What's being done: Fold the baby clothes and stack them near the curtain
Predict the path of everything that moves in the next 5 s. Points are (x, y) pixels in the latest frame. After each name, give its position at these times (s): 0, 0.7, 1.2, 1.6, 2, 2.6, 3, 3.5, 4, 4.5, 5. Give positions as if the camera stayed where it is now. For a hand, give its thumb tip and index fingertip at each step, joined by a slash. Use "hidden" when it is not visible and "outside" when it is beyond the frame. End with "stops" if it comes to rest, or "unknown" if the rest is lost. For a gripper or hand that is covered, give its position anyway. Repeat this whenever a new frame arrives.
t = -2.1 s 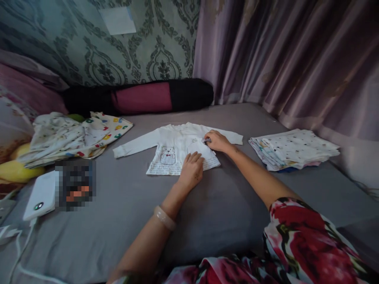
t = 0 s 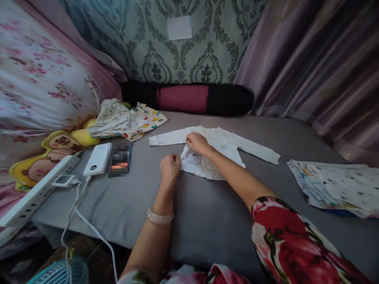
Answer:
left hand: (177, 157)/(178, 159) (177, 159)/(177, 160) (177, 159)/(177, 162) (179, 158)/(177, 163) (180, 158)/(178, 165) (177, 159)/(175, 162) (202, 163)/(200, 160) (211, 171)/(211, 161) (212, 171)/(211, 162) (213, 171)/(212, 161) (212, 169)/(198, 155)
right hand: (188, 142)/(187, 142) (184, 137)/(182, 136) (190, 145)/(193, 137) (182, 156)/(187, 145) (182, 157)/(187, 147) (176, 177)/(177, 163) (210, 167)/(204, 163) (211, 150)/(214, 142) (212, 135)/(217, 131) (212, 133)/(215, 131) (200, 127)/(199, 127)

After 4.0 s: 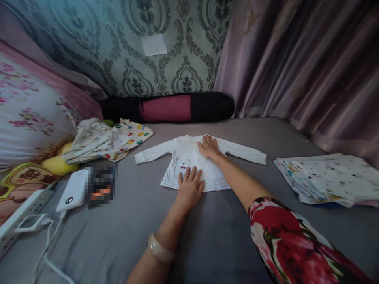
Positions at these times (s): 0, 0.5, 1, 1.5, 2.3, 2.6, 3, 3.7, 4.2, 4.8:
left hand: (203, 182)/(201, 171) (204, 182)/(202, 171) (203, 180)/(188, 167) (204, 180)/(187, 166) (201, 179)/(187, 166) (201, 179)/(187, 166) (199, 179)/(187, 166) (196, 179)/(187, 167) (196, 178)/(195, 168) (199, 181)/(199, 172)
right hand: (199, 143)/(204, 138) (199, 141)/(203, 138) (187, 136)/(186, 136) (188, 134)/(188, 134) (180, 143)/(183, 137) (190, 135)/(192, 130) (197, 142)/(204, 137) (199, 169)/(201, 158) (200, 173)/(200, 162) (226, 161)/(219, 161)

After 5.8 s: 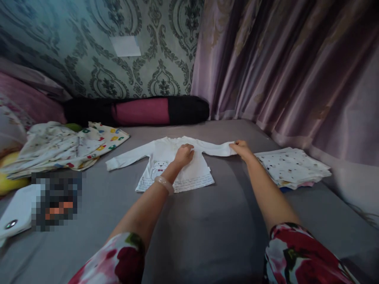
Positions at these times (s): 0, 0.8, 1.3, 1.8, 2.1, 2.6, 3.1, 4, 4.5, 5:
left hand: (192, 152)/(194, 148) (201, 153)/(196, 141) (184, 150)/(180, 140) (176, 155)/(167, 139) (176, 154)/(172, 141) (172, 151)/(171, 144) (170, 150)/(170, 144) (171, 152)/(171, 147) (171, 151)/(168, 144) (169, 153)/(171, 147)
right hand: (229, 146)/(231, 146) (207, 125)/(206, 125) (196, 128)/(194, 128) (179, 134)/(173, 138) (170, 139)/(166, 143) (176, 145)/(180, 142) (186, 146)/(191, 140) (188, 144)/(195, 139) (185, 144)/(191, 139) (174, 146)/(176, 140)

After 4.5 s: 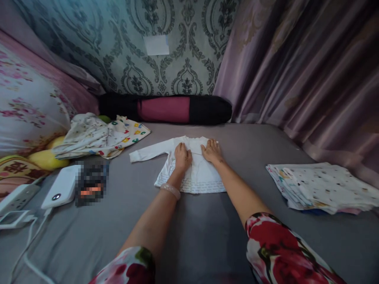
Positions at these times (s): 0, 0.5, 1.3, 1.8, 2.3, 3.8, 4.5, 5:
left hand: (189, 151)/(186, 143) (186, 153)/(189, 147) (177, 151)/(177, 146) (150, 154)/(148, 151) (143, 156)/(139, 152) (174, 138)/(175, 132) (192, 151)/(194, 146) (176, 157)/(179, 146)
right hand: (203, 146)/(210, 140) (193, 146)/(194, 140) (186, 147)/(188, 140) (180, 151)/(184, 144) (173, 153)/(178, 145) (179, 139)/(177, 138) (197, 140)/(194, 141) (206, 145)/(203, 145)

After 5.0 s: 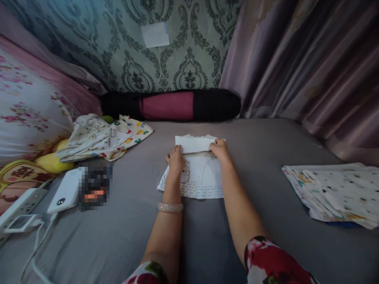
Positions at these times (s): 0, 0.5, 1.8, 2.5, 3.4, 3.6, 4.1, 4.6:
white long-sleeved baby shirt: (199, 165) (199, 165) (199, 165) (201, 164) (199, 167) (200, 166) (199, 154) (200, 146)
left hand: (180, 158)/(183, 146) (184, 155)/(186, 143) (186, 154)/(185, 147) (176, 158)/(172, 154) (163, 185)/(173, 174) (166, 174)/(173, 168) (176, 150)/(180, 147) (177, 139)/(179, 139)
right hand: (212, 145)/(209, 144) (201, 140)/(200, 135) (201, 145)/(204, 139) (230, 166)/(233, 160) (236, 185)/(227, 179) (231, 174)/(226, 172) (223, 149)/(221, 147) (224, 139)/(223, 140)

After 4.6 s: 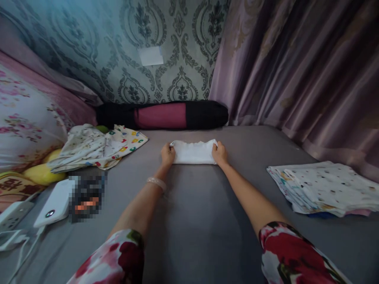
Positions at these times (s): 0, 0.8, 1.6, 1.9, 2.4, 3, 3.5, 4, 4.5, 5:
left hand: (172, 146)/(174, 146) (169, 146)/(167, 150) (169, 162)/(166, 163) (165, 163)/(164, 163) (183, 153)/(184, 148) (186, 152)/(185, 147) (176, 153)/(176, 148) (164, 158)/(164, 156) (166, 161)/(168, 160) (161, 162)/(164, 161)
right hand: (215, 145)/(214, 146) (220, 143)/(218, 150) (219, 160)/(220, 162) (220, 162)/(221, 163) (200, 151)/(197, 145) (190, 153)/(189, 147) (204, 151)/(206, 146) (209, 151)/(212, 146) stops

